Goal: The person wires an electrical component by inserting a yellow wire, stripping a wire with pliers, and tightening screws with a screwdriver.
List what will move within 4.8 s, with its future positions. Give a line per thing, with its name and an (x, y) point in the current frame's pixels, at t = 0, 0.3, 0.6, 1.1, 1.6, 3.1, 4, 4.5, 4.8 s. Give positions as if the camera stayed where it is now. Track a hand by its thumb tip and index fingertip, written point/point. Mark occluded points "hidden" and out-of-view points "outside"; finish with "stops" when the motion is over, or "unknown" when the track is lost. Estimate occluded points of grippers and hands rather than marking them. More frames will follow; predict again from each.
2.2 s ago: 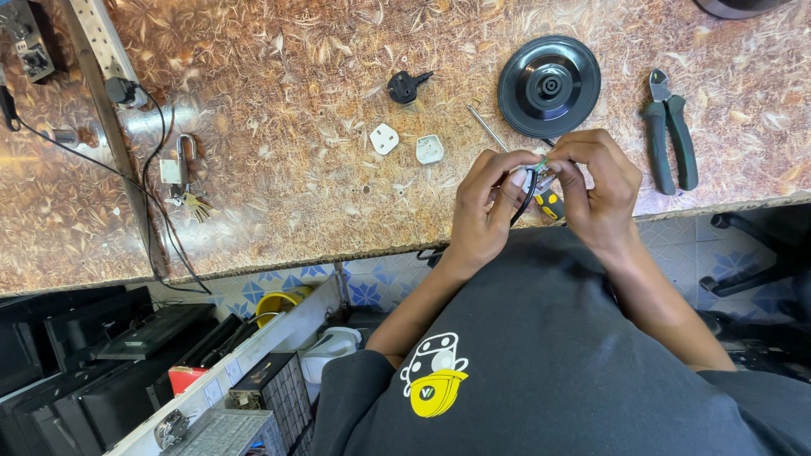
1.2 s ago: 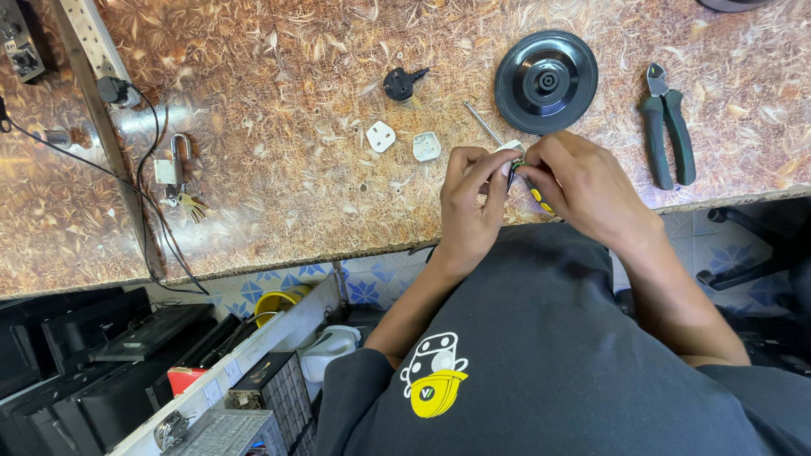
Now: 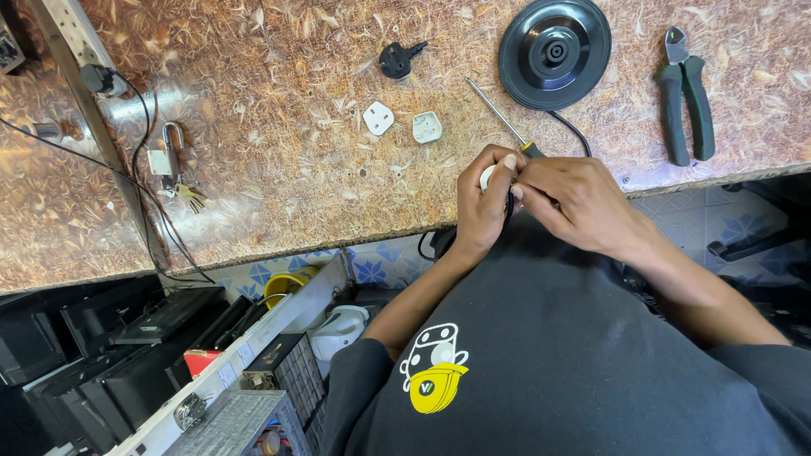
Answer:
white three-pin plug body: (495, 179) (497, 179) (501, 182) (477, 180) (485, 163) (514, 235) (522, 236) (515, 222) (503, 205)
green-handled cutting pliers: (683, 94) (683, 94) (683, 94) (683, 94) (683, 94) (580, 250) (586, 255) (573, 246) (560, 234)
black power cord with coloured wire ends: (511, 203) (510, 208) (512, 207) (490, 207) (496, 191) (504, 263) (508, 264) (497, 250) (496, 233)
left hand: (506, 156)/(523, 165) (508, 152)/(526, 164) (512, 151)/(527, 164) (474, 147)/(498, 156) (460, 146)/(495, 118) (484, 232)/(531, 232) (500, 232)/(531, 231) (480, 211)/(531, 215) (457, 191)/(526, 192)
right hand: (509, 189)/(527, 200) (516, 194)/(519, 212) (519, 194)/(522, 214) (567, 167)/(551, 187) (619, 101)/(618, 103) (577, 277)/(551, 236) (609, 276)/(566, 242) (552, 268)/(553, 234) (551, 244)/(548, 209)

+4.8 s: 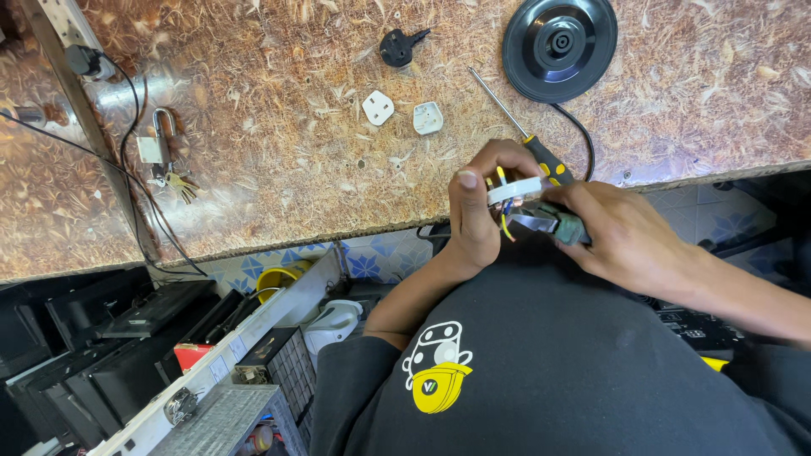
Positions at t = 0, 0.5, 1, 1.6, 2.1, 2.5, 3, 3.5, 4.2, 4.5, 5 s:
white three-pin plug body: (513, 191) (520, 163) (522, 173) (479, 166) (475, 169) (510, 177) (502, 162) (525, 168) (522, 187) (521, 195) (513, 189)
green-handled cutting pliers: (564, 225) (576, 187) (608, 170) (555, 176) (569, 160) (600, 107) (572, 113) (580, 125) (574, 157) (566, 169) (566, 169)
black power cord with coloured wire ends: (506, 220) (534, 189) (550, 178) (494, 198) (504, 162) (528, 135) (488, 116) (518, 119) (527, 147) (527, 151) (531, 153)
left hand: (468, 175)/(536, 179) (493, 185)/(524, 118) (534, 187)/(543, 131) (482, 153)/(492, 143) (458, 136)/(490, 137) (506, 170)/(519, 165) (491, 157)/(494, 153) (504, 158)/(520, 148) (533, 179)/(529, 177) (523, 186)/(526, 180) (518, 185)/(526, 183)
right hand: (556, 235)/(554, 199) (530, 191)/(553, 154) (535, 189)/(557, 157) (509, 200)/(522, 165) (517, 183)/(528, 148) (547, 133)/(560, 98) (558, 119)/(561, 74) (603, 109)/(578, 61) (568, 142)/(557, 141) (543, 180)/(535, 165) (557, 182)/(538, 151)

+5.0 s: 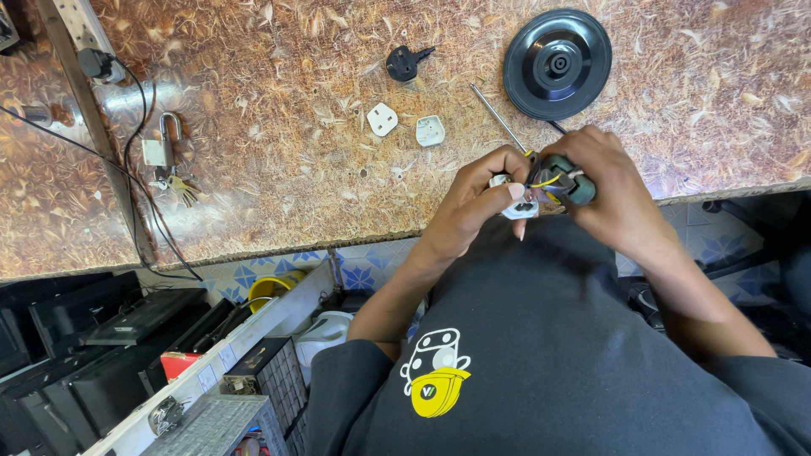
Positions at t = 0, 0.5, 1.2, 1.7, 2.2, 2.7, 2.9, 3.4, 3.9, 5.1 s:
white three-pin plug body: (516, 199) (521, 193) (524, 193) (527, 178) (535, 177) (522, 183) (523, 189) (540, 202) (539, 199) (544, 203)
green-handled cutting pliers: (566, 181) (578, 156) (588, 154) (591, 143) (593, 144) (585, 156) (589, 161) (586, 176) (587, 174) (594, 169)
black power cord with coloured wire ends: (533, 165) (530, 152) (526, 152) (533, 138) (524, 129) (523, 140) (533, 148) (546, 161) (546, 159) (555, 163)
left hand: (521, 195)/(528, 193) (524, 186)/(529, 177) (527, 196)/(532, 178) (528, 178)/(534, 159) (534, 183)/(536, 156) (537, 187)/(529, 172) (540, 187)/(532, 183) (543, 193)/(537, 199) (537, 186)/(537, 190) (544, 195)/(544, 197)
right hand: (556, 194)/(539, 164) (577, 131)/(566, 103) (585, 144)/(587, 111) (595, 132)/(589, 102) (606, 139)/(598, 102) (570, 128)/(592, 135) (592, 149)/(591, 144) (570, 188)/(563, 170) (556, 186)/(558, 169) (570, 146)/(589, 151)

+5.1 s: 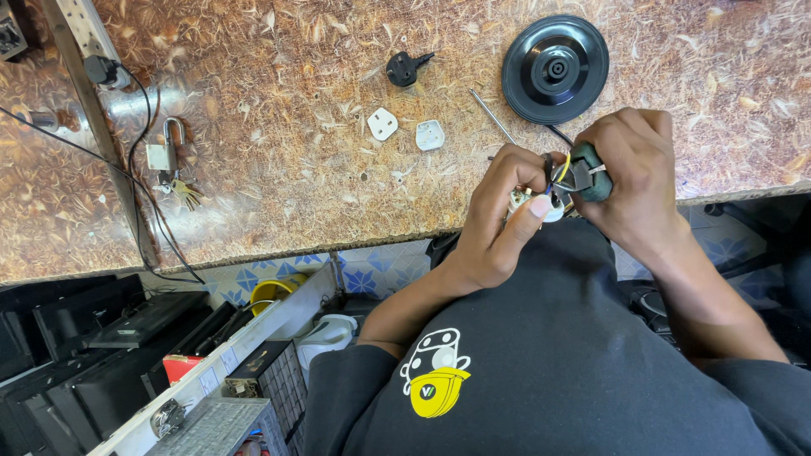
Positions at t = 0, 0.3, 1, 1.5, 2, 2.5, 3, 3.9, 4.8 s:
white three-pin plug body: (539, 206) (543, 214) (544, 219) (551, 221) (550, 221) (528, 180) (513, 188) (522, 207) (526, 206)
green-handled cutting pliers: (589, 172) (594, 183) (597, 195) (601, 197) (603, 196) (601, 175) (649, 112) (652, 120) (652, 120)
black power cord with coloured wire ends: (549, 167) (553, 178) (564, 187) (576, 188) (579, 186) (554, 149) (542, 166) (547, 195) (563, 203)
left hand: (538, 199)/(539, 200) (540, 198)/(543, 209) (540, 204)/(540, 215) (543, 203)/(546, 215) (538, 201)/(541, 215) (511, 172)/(525, 174) (494, 165)/(512, 180) (532, 190)/(530, 203) (549, 196)/(532, 205)
right hand: (566, 150)/(584, 155) (574, 187)/(573, 172) (555, 221)/(573, 209) (556, 229)/(552, 211) (561, 230)/(556, 213) (566, 193)/(563, 145) (628, 129)/(663, 83) (570, 197)/(568, 182) (585, 190)/(582, 189)

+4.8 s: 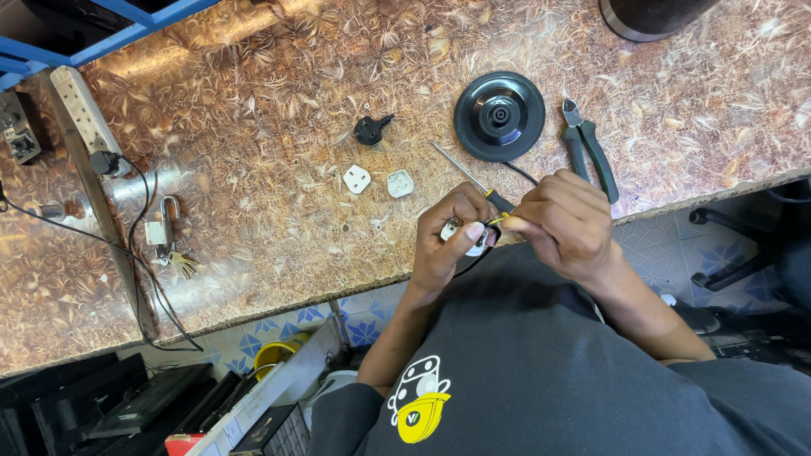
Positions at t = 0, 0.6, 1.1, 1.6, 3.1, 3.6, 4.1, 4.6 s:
white three-pin plug body: (465, 237) (453, 239) (437, 224) (448, 203) (450, 206) stops
black power cord with coloured wire ends: (494, 231) (477, 228) (455, 234) (463, 211) (471, 235) stops
left hand: (480, 226)/(472, 236) (462, 227)/(463, 231) (407, 200)/(425, 168) (430, 194)/(449, 159) (451, 206)/(457, 148) (463, 222)/(463, 153) (460, 216)/(457, 152) (450, 213)/(449, 151)
right hand: (506, 218)/(509, 217) (507, 226)/(490, 201) (459, 230)/(455, 214) (469, 202)/(459, 189) (469, 206)/(464, 199) (460, 202)/(449, 195) stops

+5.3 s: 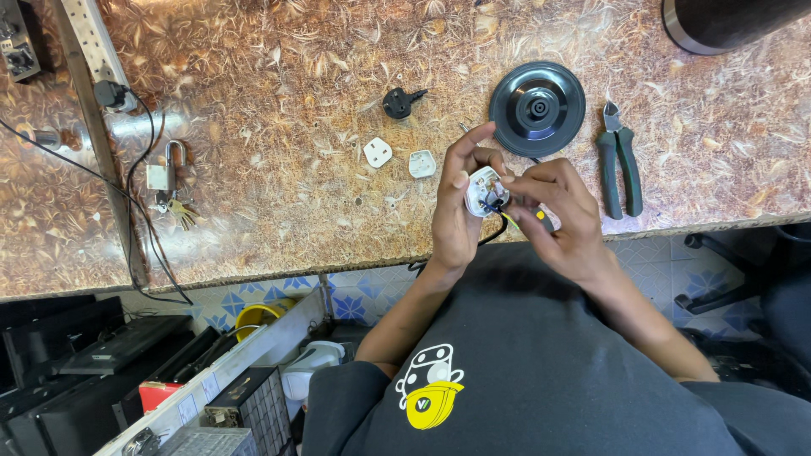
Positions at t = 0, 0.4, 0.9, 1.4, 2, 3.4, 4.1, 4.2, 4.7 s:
white three-pin plug body: (487, 191) (486, 185) (492, 172) (490, 166) (498, 165) (509, 172) (498, 186) stops
black power cord with coloured wire ends: (503, 222) (501, 227) (508, 234) (508, 227) (509, 225) (520, 232) (530, 224) (531, 223) (524, 199)
left hand: (467, 179)/(485, 125) (468, 176)/(477, 126) (481, 178)/(499, 168) (497, 169)/(497, 166) (478, 159)/(497, 153) (501, 175)/(505, 176) (473, 150)/(503, 144) (481, 159)/(518, 168) (481, 176)/(518, 167)
right hand: (511, 203)/(504, 181) (505, 208)/(491, 197) (491, 187)/(493, 199) (498, 174)/(497, 175) (515, 163)/(508, 160) (513, 174)/(508, 171) (520, 183)/(511, 185) stops

